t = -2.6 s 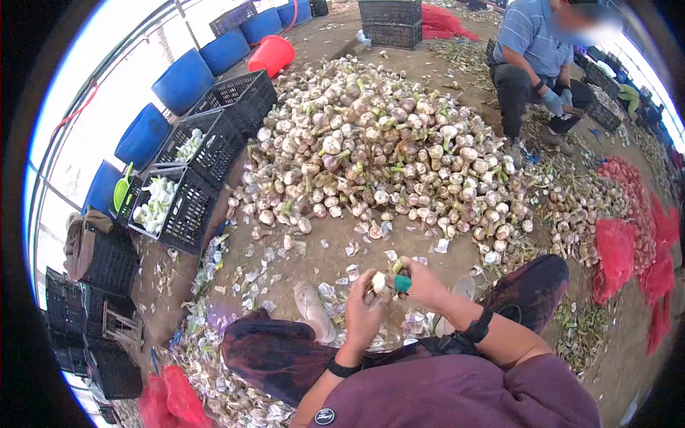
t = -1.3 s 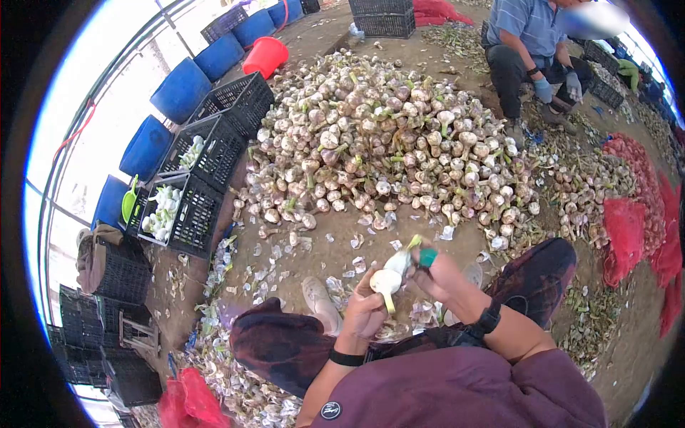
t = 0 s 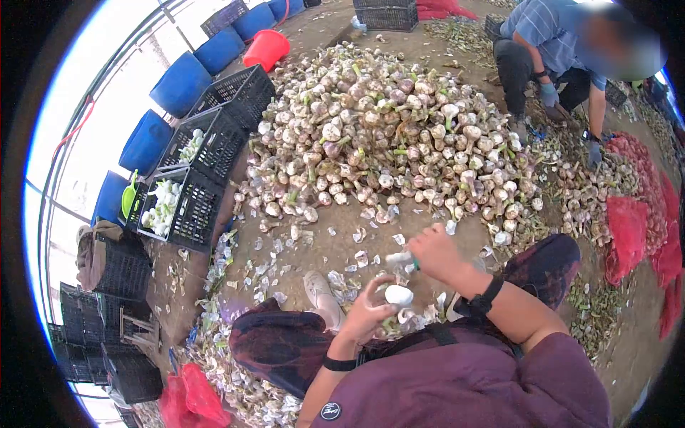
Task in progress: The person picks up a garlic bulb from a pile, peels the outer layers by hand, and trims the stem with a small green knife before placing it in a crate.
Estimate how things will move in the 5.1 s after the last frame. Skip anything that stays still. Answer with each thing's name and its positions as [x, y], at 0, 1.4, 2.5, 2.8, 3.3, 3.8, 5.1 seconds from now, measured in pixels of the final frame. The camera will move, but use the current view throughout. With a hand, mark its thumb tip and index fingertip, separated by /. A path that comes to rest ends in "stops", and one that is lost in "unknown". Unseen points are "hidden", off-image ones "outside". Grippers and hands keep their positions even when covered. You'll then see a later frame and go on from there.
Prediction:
small green knife: [411, 266] hidden [382, 314] [389, 273] [412, 271] [410, 273] [436, 254]
purple-tinged garlic bulb: hidden [374, 309] [376, 316] [364, 279] [390, 270] [390, 277] [401, 286]
left hand: [398, 306]/[393, 280] [334, 279]/[322, 270] [340, 280]/[336, 270] [360, 278]/[348, 267] [402, 278]/[380, 255] [403, 288]/[379, 265] [402, 295]/[392, 267]
right hand: [419, 255]/[415, 248] [387, 308]/[374, 305] [385, 314]/[384, 311] [383, 273]/[374, 268] [397, 264]/[399, 262] [395, 267]/[404, 266] [437, 245]/[436, 231]

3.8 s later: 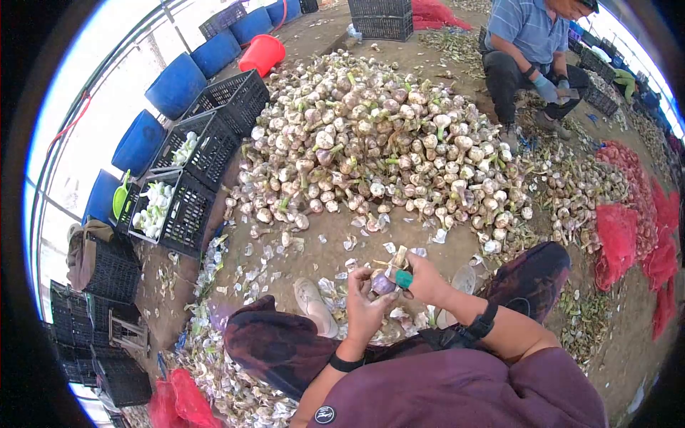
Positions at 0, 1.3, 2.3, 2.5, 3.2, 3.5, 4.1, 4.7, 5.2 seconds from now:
small green knife: [402, 279] [428, 261] [398, 292] [404, 269] [400, 284] [417, 262] [420, 255] [393, 294] [391, 297]
purple-tinged garlic bulb: [382, 284] [394, 292] [381, 288] [388, 302] [373, 289] [381, 295] [388, 291] [377, 286] [376, 288]
left hand: [396, 294]/[372, 272] [394, 301]/[385, 273] [370, 291]/[370, 274] [382, 305]/[385, 289] [378, 294]/[382, 282] [389, 310]/[382, 284] [389, 306]/[377, 275] [385, 300]/[373, 280] [384, 301]/[371, 280]
right hand: [388, 274]/[396, 273] [428, 252]/[428, 239] [399, 282]/[395, 273] [410, 260]/[406, 250] [397, 280]/[393, 273] [418, 255]/[413, 245] [420, 249]/[422, 242] [394, 290]/[390, 282] [395, 287]/[394, 282]

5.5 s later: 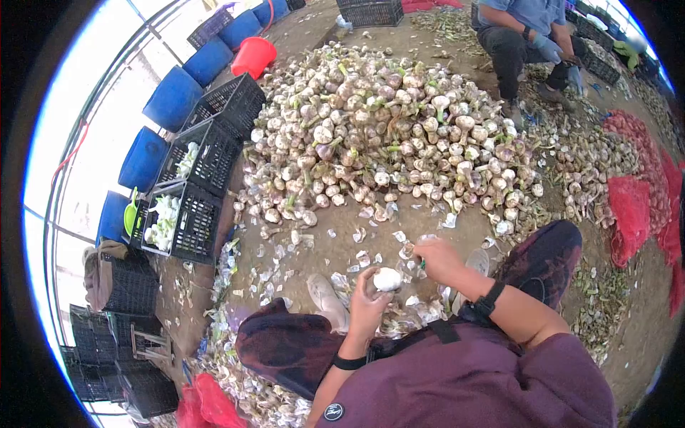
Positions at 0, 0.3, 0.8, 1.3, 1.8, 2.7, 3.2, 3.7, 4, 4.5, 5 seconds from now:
small green knife: [421, 264] [403, 288] [315, 205] hidden hidden [395, 267] [408, 274] [418, 273] [431, 266] [427, 276] [402, 279]
purple-tinged garlic bulb: [386, 279] [387, 280] [302, 214] hidden hidden hidden hidden hidden hidden hidden hidden
white garlic bulb: hidden hidden hidden hidden hidden [380, 267] [384, 272] [394, 272] [397, 272] [382, 278] [374, 275]
left hand: [390, 294]/[377, 269] [389, 291]/[374, 271] [392, 304]/[391, 292] [403, 306]/[403, 301] [416, 284]/[414, 276] [386, 280]/[372, 257] [387, 283]/[380, 262] [379, 268]/[395, 262] [385, 274]/[395, 258] [372, 278]/[377, 263] [369, 275]/[372, 264]
right hand: [424, 265]/[421, 256] [390, 288]/[385, 262] [309, 215]/[304, 214] [386, 270]/[384, 266] [459, 208]/[462, 205] [382, 267]/[388, 264] [391, 271]/[395, 268] [404, 275]/[399, 266] [408, 275]/[400, 266] [426, 266]/[423, 258] [399, 274]/[389, 263]

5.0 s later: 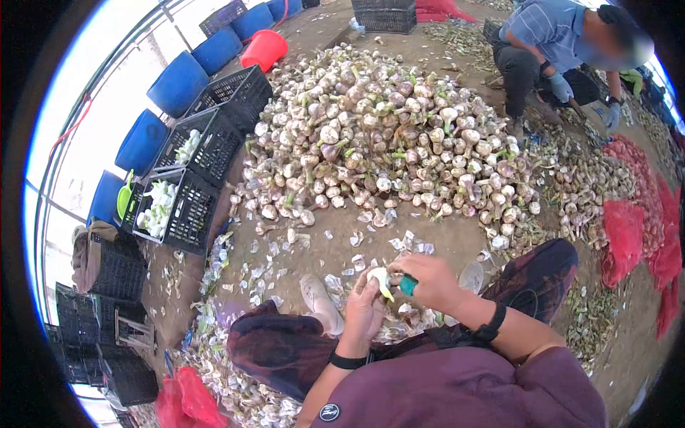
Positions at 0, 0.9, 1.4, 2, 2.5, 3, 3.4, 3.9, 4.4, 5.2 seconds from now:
small green knife: [407, 285] [418, 273] [407, 293] [413, 291] [404, 298] [411, 292] [408, 296] [404, 296] [267, 178] [472, 200]
white garlic bulb: [378, 279] [392, 295] [383, 288] [384, 284] [386, 289] [385, 286] [389, 289] [384, 286] [238, 178] hidden
left hand: [373, 279]/[376, 268] [397, 301]/[387, 282] [393, 294]/[381, 280] [389, 293]/[383, 274] [391, 296]/[382, 275] [396, 295]/[378, 274] [396, 301]/[382, 278] [388, 295]/[375, 275] [335, 286]/[317, 279] [379, 267]/[369, 258]
right hand: [404, 280]/[395, 268] [419, 265]/[414, 258] [404, 290]/[398, 279] [408, 284]/[400, 274] [406, 290]/[401, 283] [410, 286]/[403, 277] [410, 288]/[406, 280] [392, 291]/[383, 271] [269, 200]/[263, 197] [473, 197]/[470, 201]

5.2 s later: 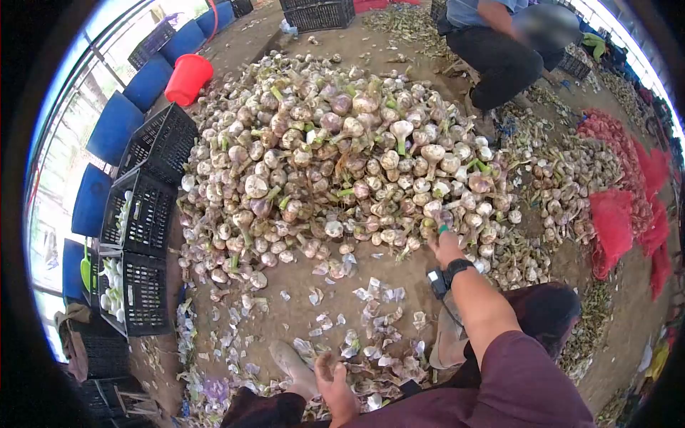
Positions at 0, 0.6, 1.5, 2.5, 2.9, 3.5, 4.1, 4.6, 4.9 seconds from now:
small green knife: [443, 230] [397, 363] [376, 406] [392, 418] [423, 368] [360, 415] [357, 419] [385, 356] [378, 411]
large white garlic bulb: [442, 218] [364, 374] [350, 407] [361, 408] [359, 409] [332, 402] [331, 408] [371, 420] [349, 407]
left hand: [341, 366]/[328, 353] [362, 387]/[348, 356] [360, 416]/[336, 391] [344, 402]/[362, 390] [340, 418]/[353, 396] [314, 398]/[330, 389] [327, 407]/[334, 391] outside/[362, 400] [360, 412]/[346, 386]
right hand: [443, 228]/[440, 231] [377, 361]/[380, 347] [354, 412]/[362, 399] [380, 418]/[372, 409] [402, 366]/[395, 358] [356, 411]/[345, 403] [361, 413]/[354, 408] [390, 351]/[386, 345] [368, 409]/[354, 396]

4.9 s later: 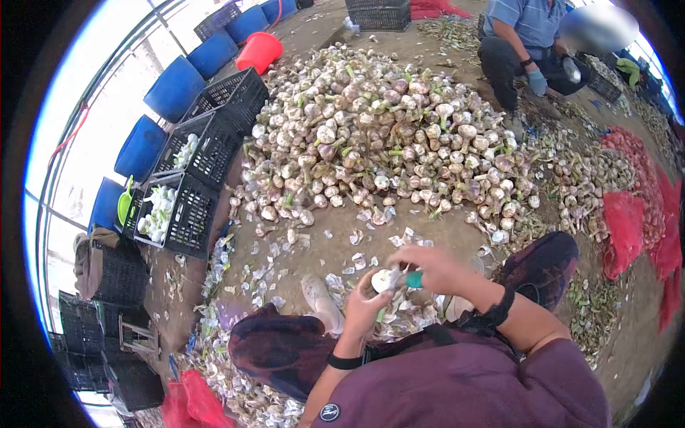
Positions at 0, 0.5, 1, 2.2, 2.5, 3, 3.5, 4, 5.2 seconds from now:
small green knife: [411, 279] [402, 280] [392, 280] [225, 213] [341, 209] [454, 208] [441, 213] [406, 264] [411, 277]
large white garlic bulb: [384, 281] [389, 282] [374, 282] [190, 214] hidden hidden hidden hidden hidden
large purplish garlic bulb: hidden hidden hidden hidden hidden hidden [422, 221] [383, 267] [381, 280]
left hand: [391, 293]/[383, 270] [395, 300]/[368, 268] [390, 292]/[363, 264] [315, 295]/[299, 294] [319, 295]/[299, 290] [367, 271]/[350, 260] [388, 263]/[376, 254] [400, 284]/[367, 252] [352, 269]/[383, 261]
right hand: [403, 276]/[394, 259] [422, 256]/[415, 247] [384, 277]/[384, 268] [219, 223]/[219, 217] [317, 272]/[307, 263] [457, 209]/[459, 195] [436, 210]/[431, 206] [389, 259]/[389, 252] [412, 271]/[396, 254]

